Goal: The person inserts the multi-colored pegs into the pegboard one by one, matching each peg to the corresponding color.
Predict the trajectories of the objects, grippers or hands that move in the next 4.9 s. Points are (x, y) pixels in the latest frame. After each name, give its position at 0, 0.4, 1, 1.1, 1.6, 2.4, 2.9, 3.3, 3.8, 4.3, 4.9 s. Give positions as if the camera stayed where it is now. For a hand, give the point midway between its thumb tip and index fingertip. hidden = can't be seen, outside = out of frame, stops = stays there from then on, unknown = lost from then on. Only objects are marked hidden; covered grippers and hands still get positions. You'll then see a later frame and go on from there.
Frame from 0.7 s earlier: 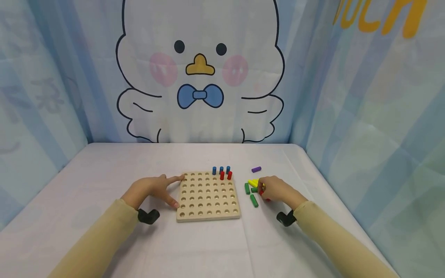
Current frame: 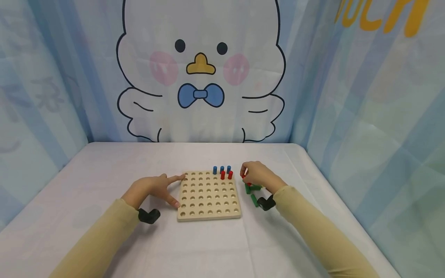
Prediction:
red peg: (245, 175) (235, 176) (223, 168) (221, 170) (217, 173) stops
right hand: (244, 179) (234, 174) (225, 166) (224, 165) (220, 169) (220, 171) (220, 172) (220, 171) (241, 160) (258, 169) (257, 170)

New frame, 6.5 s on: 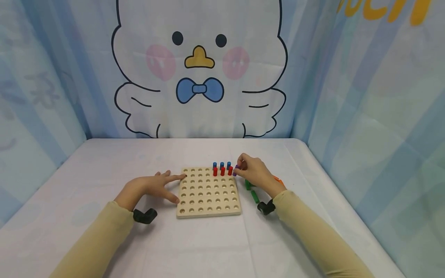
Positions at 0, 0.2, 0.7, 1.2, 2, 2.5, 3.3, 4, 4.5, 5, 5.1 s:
purple peg: (236, 170) (232, 174) stops
purple peg: (297, 202) (297, 202) (297, 202) (297, 202) (297, 202) (297, 202) (295, 203) (278, 201) (258, 192) (241, 184) (238, 181)
right hand: (237, 169) (236, 170) (234, 172) (231, 173) (243, 177) (267, 187) (296, 205) (277, 202) (258, 190) (244, 182) (241, 180)

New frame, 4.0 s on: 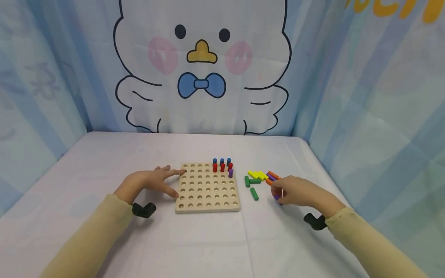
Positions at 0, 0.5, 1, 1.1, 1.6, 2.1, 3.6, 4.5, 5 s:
purple peg: (277, 198) (258, 189) (241, 181) (238, 178) (225, 171) (223, 173) stops
purple peg: (271, 177) hidden hidden hidden hidden hidden hidden (268, 175) (261, 170)
right hand: (277, 200) (258, 187) (244, 179) (242, 177) (229, 168) (227, 169) (258, 171) (268, 176) (260, 172)

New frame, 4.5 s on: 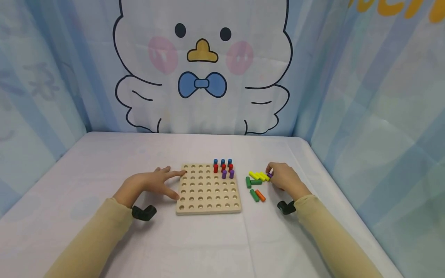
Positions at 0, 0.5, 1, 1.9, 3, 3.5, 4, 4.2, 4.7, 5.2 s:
purple peg: (270, 175) (263, 170) (245, 170) (218, 171) stops
right hand: (270, 177) (262, 173) (246, 166) (222, 166) (219, 171) (220, 170) (219, 173) (218, 173) (230, 171) (247, 194)

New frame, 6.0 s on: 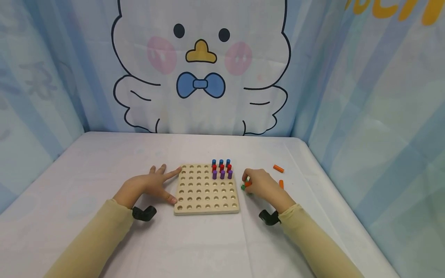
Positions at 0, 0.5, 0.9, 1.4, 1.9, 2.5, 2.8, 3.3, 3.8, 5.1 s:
orange peg: (248, 184) (233, 179) stops
orange peg: (282, 185) (282, 185) (282, 185) (282, 185) (282, 185) (282, 185) (281, 185) (280, 186) (275, 177) (224, 179)
right hand: (245, 186) (234, 179) (232, 178) (231, 178) (231, 177) (237, 175) (254, 174) (279, 179) (276, 184) (228, 175)

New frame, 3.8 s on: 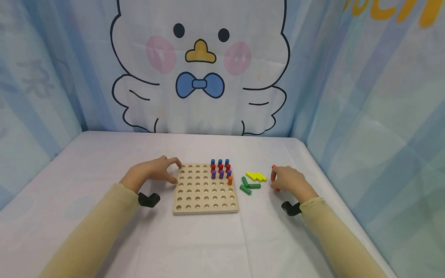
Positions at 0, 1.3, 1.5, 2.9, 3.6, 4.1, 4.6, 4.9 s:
orange peg: (274, 177) (224, 179) stops
orange peg: (275, 168) (275, 168) (275, 168) hidden (276, 167) (280, 166) (277, 164) (267, 162)
right hand: (274, 184) (228, 175) (226, 176) (249, 163) (278, 167) (281, 166) (277, 161) (268, 159)

